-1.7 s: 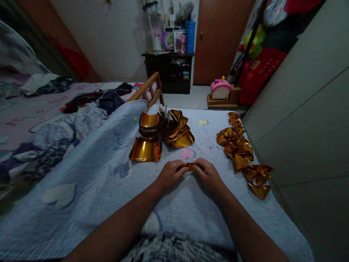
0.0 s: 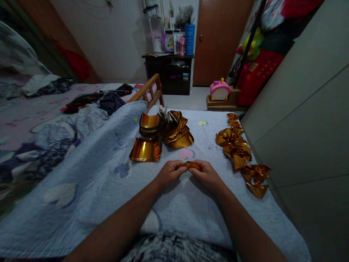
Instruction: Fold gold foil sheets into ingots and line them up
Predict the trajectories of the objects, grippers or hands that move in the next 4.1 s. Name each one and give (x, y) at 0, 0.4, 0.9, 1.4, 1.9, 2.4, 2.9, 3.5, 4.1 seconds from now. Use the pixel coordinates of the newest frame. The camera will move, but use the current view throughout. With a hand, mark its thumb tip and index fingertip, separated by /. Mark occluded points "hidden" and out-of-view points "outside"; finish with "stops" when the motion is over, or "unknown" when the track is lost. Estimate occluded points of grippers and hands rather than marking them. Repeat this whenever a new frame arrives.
folded gold foil ingot: (191, 166) (192, 167) (192, 166) (190, 162) (190, 162) (195, 167) (193, 166) (190, 162) (188, 158)
left hand: (188, 168)/(183, 174) (188, 169)/(182, 176) (187, 168)/(181, 175) (185, 163)/(181, 171) (184, 161)/(181, 171) (191, 171)/(186, 177) (188, 169)/(183, 175) (184, 161)/(182, 170) (181, 157)/(180, 167)
right hand: (190, 170)/(191, 171) (189, 171)/(191, 174) (192, 171)/(192, 172) (197, 168)/(198, 172) (199, 169)/(197, 168) (191, 173)/(192, 173) (191, 173)/(189, 170) (194, 168)/(197, 172) (202, 160)/(203, 165)

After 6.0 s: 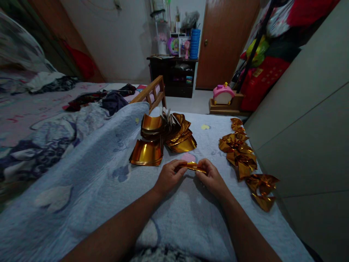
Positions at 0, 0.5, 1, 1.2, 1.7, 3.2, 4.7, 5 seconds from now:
folded gold foil ingot: (193, 167) (190, 169) (189, 171) (190, 173) (193, 176) (192, 171) stops
left hand: (186, 168)/(189, 164) (186, 173)/(189, 167) (188, 174)/(189, 170) (187, 175)/(191, 165) (189, 174)/(188, 171) (183, 172)/(185, 168) (183, 171)/(184, 169) (183, 171)/(184, 170)
right hand: (195, 173)/(198, 169) (196, 174)/(197, 170) (195, 171)/(196, 175) (196, 173)/(196, 178) (197, 170)/(195, 171) (199, 175)/(196, 172) (199, 174)/(196, 174) (199, 174)/(197, 175)

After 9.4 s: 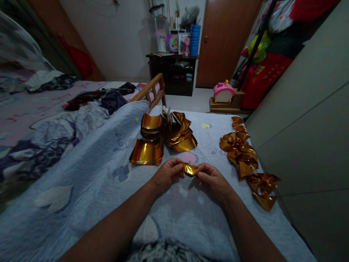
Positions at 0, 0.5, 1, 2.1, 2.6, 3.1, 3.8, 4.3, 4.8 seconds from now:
folded gold foil ingot: (190, 170) (190, 170) (189, 169) (202, 160) (237, 150) (257, 150) (256, 159) stops
left hand: (184, 165)/(185, 166) (185, 166)/(184, 167) (185, 166)/(184, 162) (185, 168)/(185, 159) (186, 169)/(185, 162) (186, 170)/(187, 164) (186, 170)/(187, 165) (179, 166)/(183, 162) (165, 153)/(158, 143)
right hand: (197, 175)/(197, 173) (197, 174)/(198, 172) (196, 174)/(198, 169) (208, 164)/(209, 164) (224, 158)/(238, 147) (229, 157)/(246, 149) (227, 159)/(237, 154) (216, 160)/(217, 157) (212, 161)/(214, 158)

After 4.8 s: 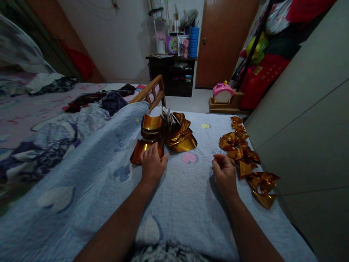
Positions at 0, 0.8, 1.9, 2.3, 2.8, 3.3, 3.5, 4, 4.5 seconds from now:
gold foil sheet with white back: (147, 151) (148, 149) (189, 158) (198, 167) (197, 166) (196, 166) (191, 168) (190, 167) (192, 164)
left hand: (165, 153)/(158, 143) (163, 152)/(160, 158) (181, 167)/(184, 170) (185, 172)/(188, 176) (179, 169)/(184, 168) (183, 162)/(184, 155) (179, 158)/(180, 153) (185, 170)/(184, 162) (187, 167)/(185, 166)
right hand: (212, 161)/(213, 157) (212, 161)/(212, 158) (208, 160)/(207, 158) (205, 163)/(205, 157) (208, 162)/(209, 161) (205, 169)/(204, 165) (200, 177)/(198, 174) stops

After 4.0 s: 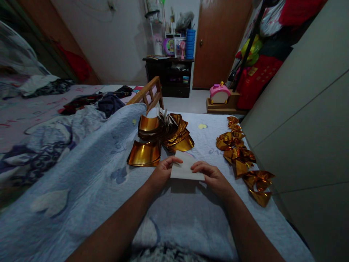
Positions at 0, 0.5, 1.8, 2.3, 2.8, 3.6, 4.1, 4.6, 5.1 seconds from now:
left hand: (182, 170)/(181, 162) (183, 168)/(182, 167) (185, 168)/(182, 164) (184, 167)/(181, 168) (183, 164)/(180, 168) (183, 164)/(179, 170) stops
right hand: (197, 176)/(194, 175) (196, 174)/(196, 176) (195, 169)/(191, 165) (196, 167)/(196, 169) (197, 167)/(197, 172) stops

